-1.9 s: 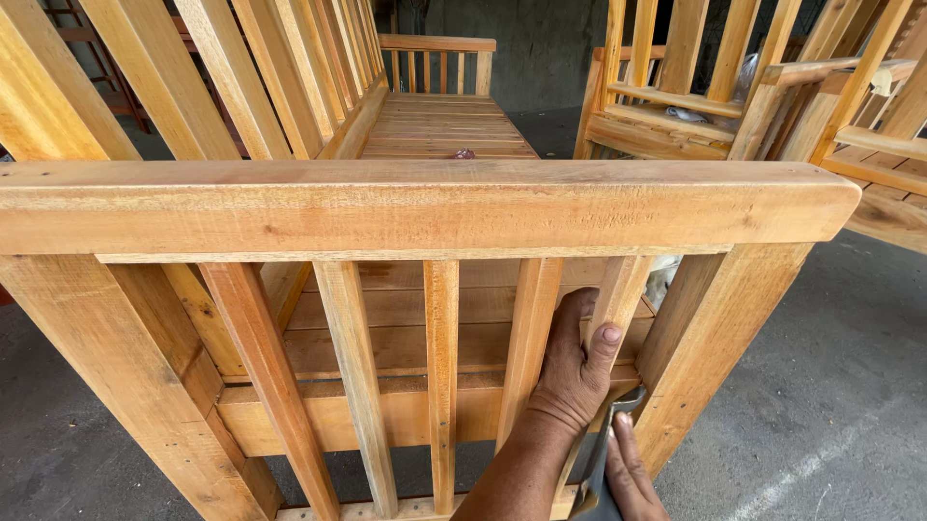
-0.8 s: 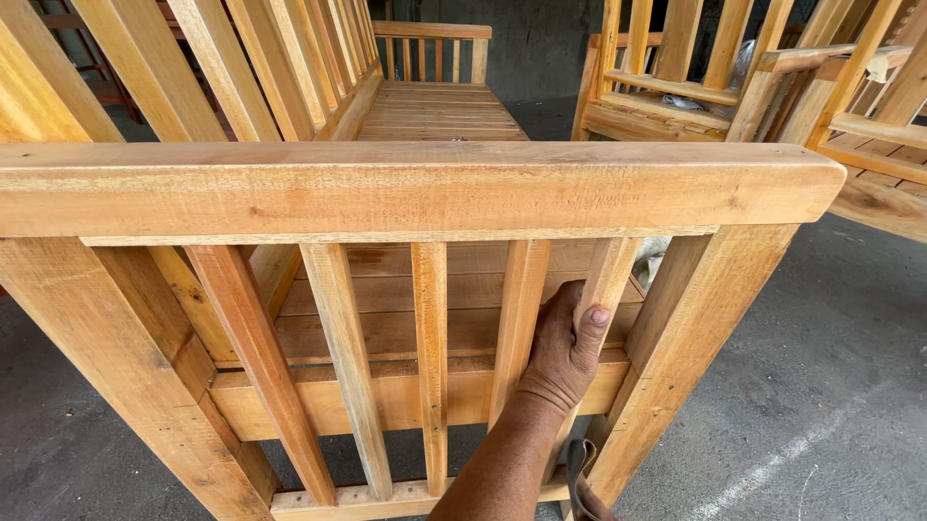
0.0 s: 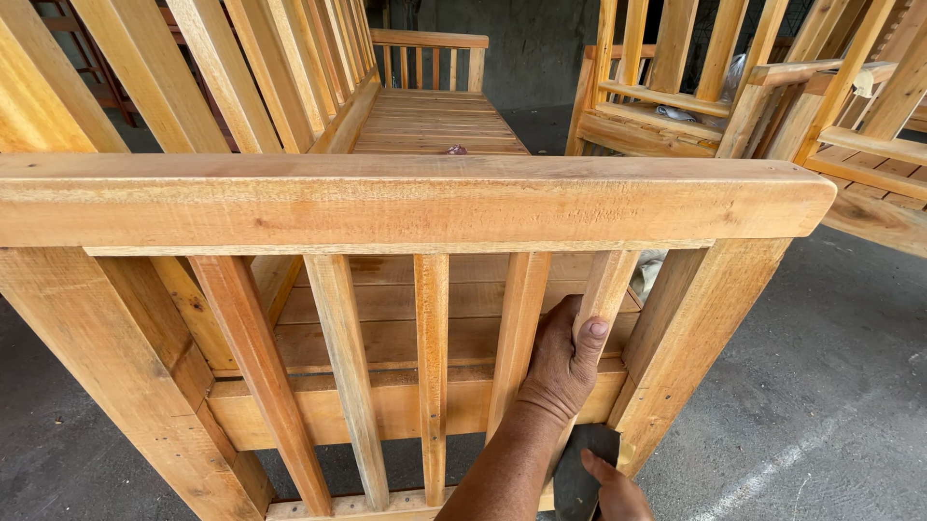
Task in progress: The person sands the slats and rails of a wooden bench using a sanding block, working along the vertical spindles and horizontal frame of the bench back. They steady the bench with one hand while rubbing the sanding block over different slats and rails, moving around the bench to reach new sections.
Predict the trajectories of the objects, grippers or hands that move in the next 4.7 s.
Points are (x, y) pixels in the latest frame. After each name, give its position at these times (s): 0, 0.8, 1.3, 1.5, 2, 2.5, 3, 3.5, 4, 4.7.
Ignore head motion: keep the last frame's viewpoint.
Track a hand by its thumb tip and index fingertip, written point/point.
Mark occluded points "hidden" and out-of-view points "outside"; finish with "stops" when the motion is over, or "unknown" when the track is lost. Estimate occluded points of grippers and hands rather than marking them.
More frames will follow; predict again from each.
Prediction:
dark gray sandpaper sheet: (582, 466) (581, 458) (581, 458) (594, 462) (668, 342) (651, 362) (666, 365) (678, 346) (680, 332) (652, 382)
left hand: (602, 317)/(599, 309) (600, 320)/(601, 318) (601, 319)/(606, 323) (602, 321)/(607, 324) (599, 320)/(606, 316) (601, 320)/(605, 319) (598, 319)/(602, 316) (598, 319)/(600, 317) (595, 317)/(599, 318) (600, 322)/(596, 328)
right hand: (584, 446)/(579, 441) (594, 432)/(596, 443) (597, 431)/(590, 433) (606, 439)/(609, 434) (640, 403)/(648, 357) (622, 399)/(642, 376) (628, 424)/(649, 394) (636, 379)/(650, 361) (640, 357)/(650, 344) (639, 378)/(623, 341)

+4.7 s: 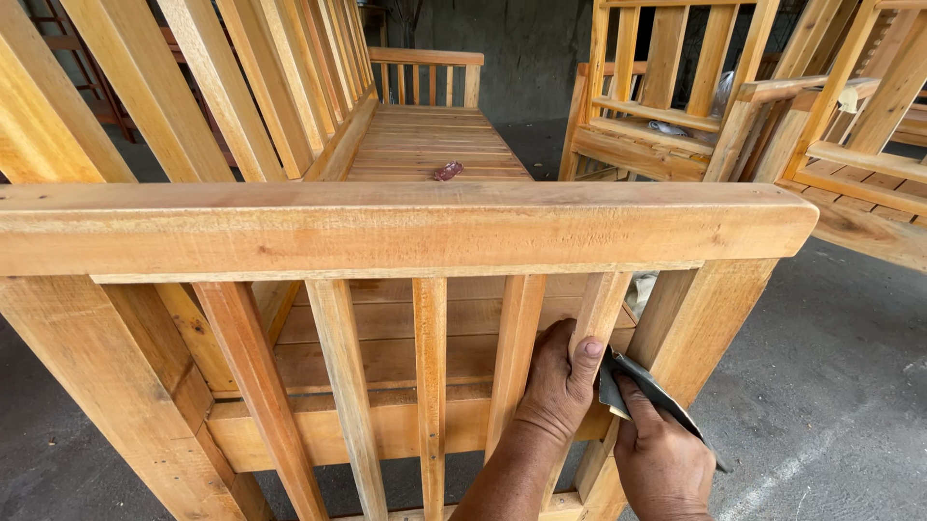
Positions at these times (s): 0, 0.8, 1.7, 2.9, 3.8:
dark gray sandpaper sheet: (649, 397) (659, 365) (665, 373) (601, 494) (621, 466)
left hand: (596, 338)/(593, 342) (590, 338)/(556, 297) (589, 335)/(568, 304) (603, 337)/(586, 332) (609, 339)/(588, 334)
right hand: (636, 393)/(620, 356) (617, 373)/(631, 367) (641, 376)/(635, 353) (595, 480)/(578, 451) (597, 482)/(584, 453)

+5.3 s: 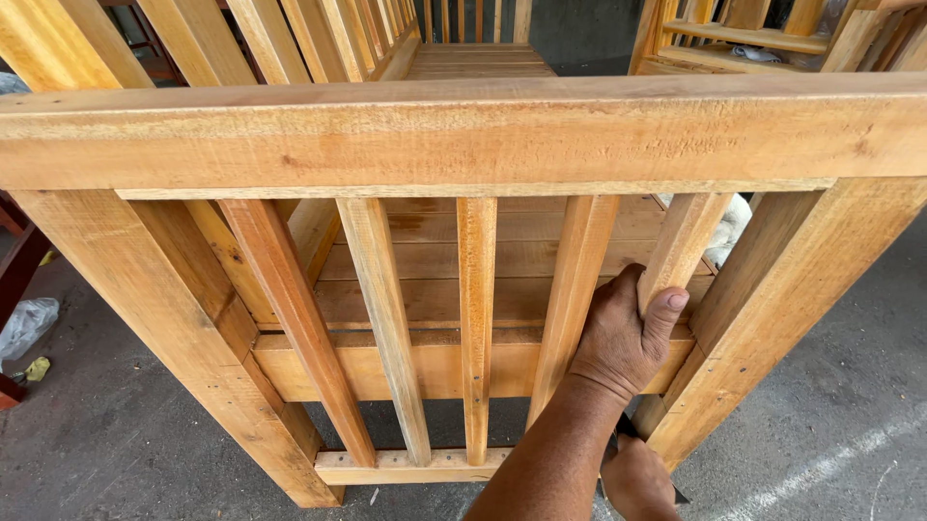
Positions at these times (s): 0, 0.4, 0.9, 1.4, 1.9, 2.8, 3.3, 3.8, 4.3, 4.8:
dark gray sandpaper sheet: (632, 446) (639, 456) (627, 442) (632, 420) (628, 422) (708, 287) (672, 339) (694, 315) (719, 288) (693, 307)
left hand: (684, 287)/(658, 284) (680, 288)/(658, 289) (679, 286)/(658, 286) (676, 288)/(656, 292) (667, 289)/(650, 275) (667, 279)/(622, 233) (498, 314)/(495, 289) (510, 273)/(500, 283) (521, 282)/(509, 291) (530, 281)/(513, 286)
right hand: (604, 448)/(616, 440) (602, 459)/(614, 447) (611, 432)/(600, 430) (618, 419)/(612, 428) (620, 406)/(618, 408) (702, 280)/(658, 280) (681, 297)/(669, 341) (693, 296)/(683, 345) (707, 300)/(691, 317) (658, 334)/(696, 294)

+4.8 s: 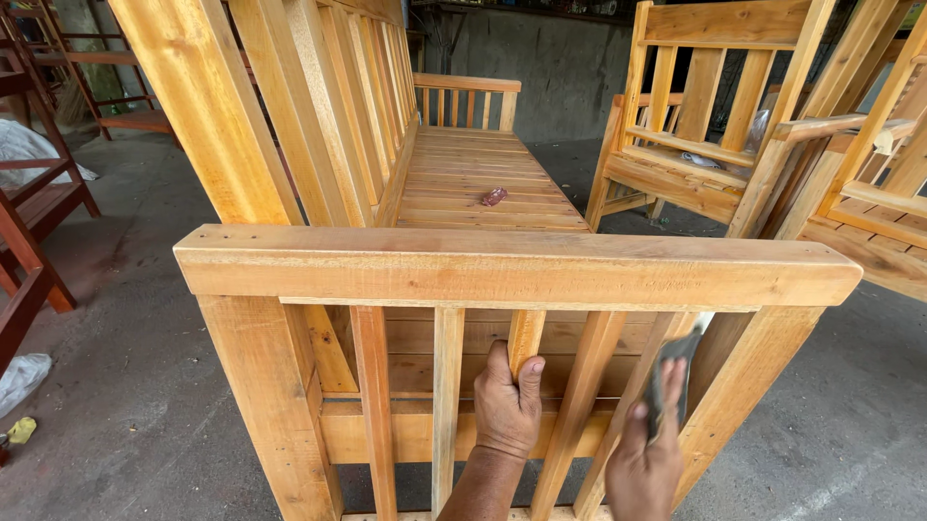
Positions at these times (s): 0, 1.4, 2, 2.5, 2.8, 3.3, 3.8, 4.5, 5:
dark gray sandpaper sheet: (671, 379) (611, 399) (631, 369) (627, 375) (631, 367) (630, 380) (616, 415) (578, 428) (591, 470)
right hand: (645, 402)/(672, 368) (620, 366)/(607, 404) (643, 347)/(621, 355) (634, 354)/(611, 365) (641, 348)/(616, 356) (638, 363)/(618, 376) (623, 393)/(604, 401) (577, 442)/(600, 402) (574, 474)/(584, 456)

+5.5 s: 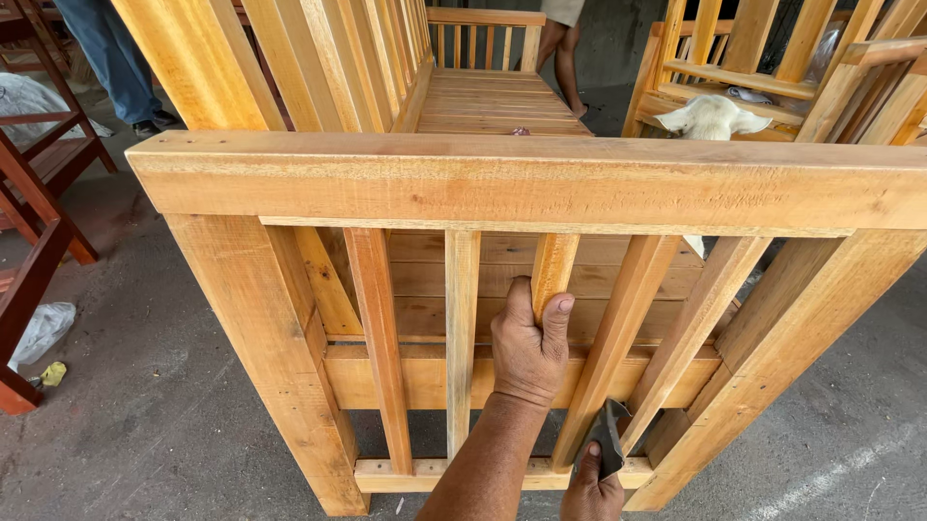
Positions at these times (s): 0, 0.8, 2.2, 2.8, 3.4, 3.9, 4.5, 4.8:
dark gray sandpaper sheet: (605, 439) (617, 467) (605, 455) (594, 452) (553, 438) (559, 445) stops
right hand: (594, 444)/(589, 435) (589, 435)/(590, 436) (593, 419)/(593, 426) (589, 423)/(598, 423) (515, 430)/(513, 424) (534, 434)/(534, 425) (539, 424)/(534, 414) (557, 416)/(554, 409)

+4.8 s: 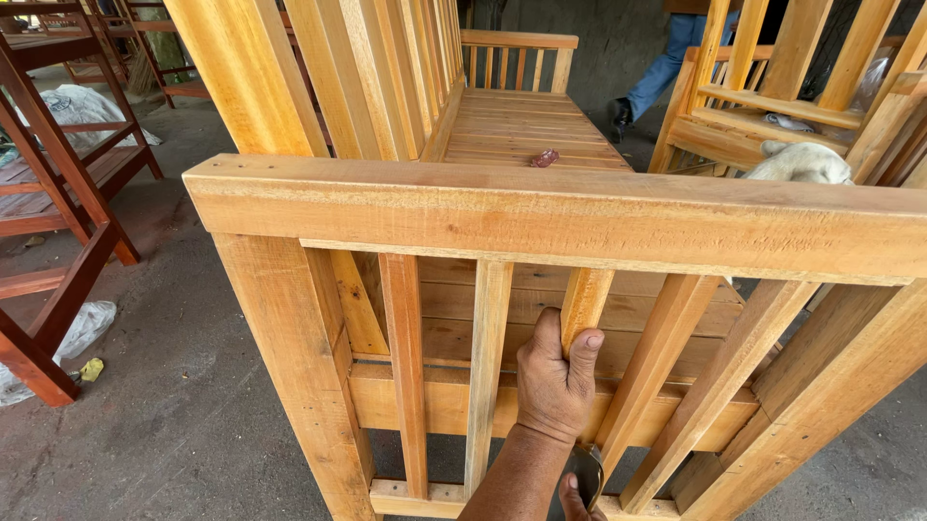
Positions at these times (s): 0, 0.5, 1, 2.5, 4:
dark gray sandpaper sheet: (582, 476) (623, 358) (616, 329) (546, 357) (559, 337)
left hand: (596, 329)/(578, 333) (577, 335)/(574, 299) (570, 344)/(513, 290) (436, 305)/(422, 297) (448, 311)/(435, 313)
right hand: (575, 445)/(573, 437) (629, 379)/(627, 367) (630, 335)/(610, 337) (527, 350)/(529, 329) (549, 341)/(542, 343)

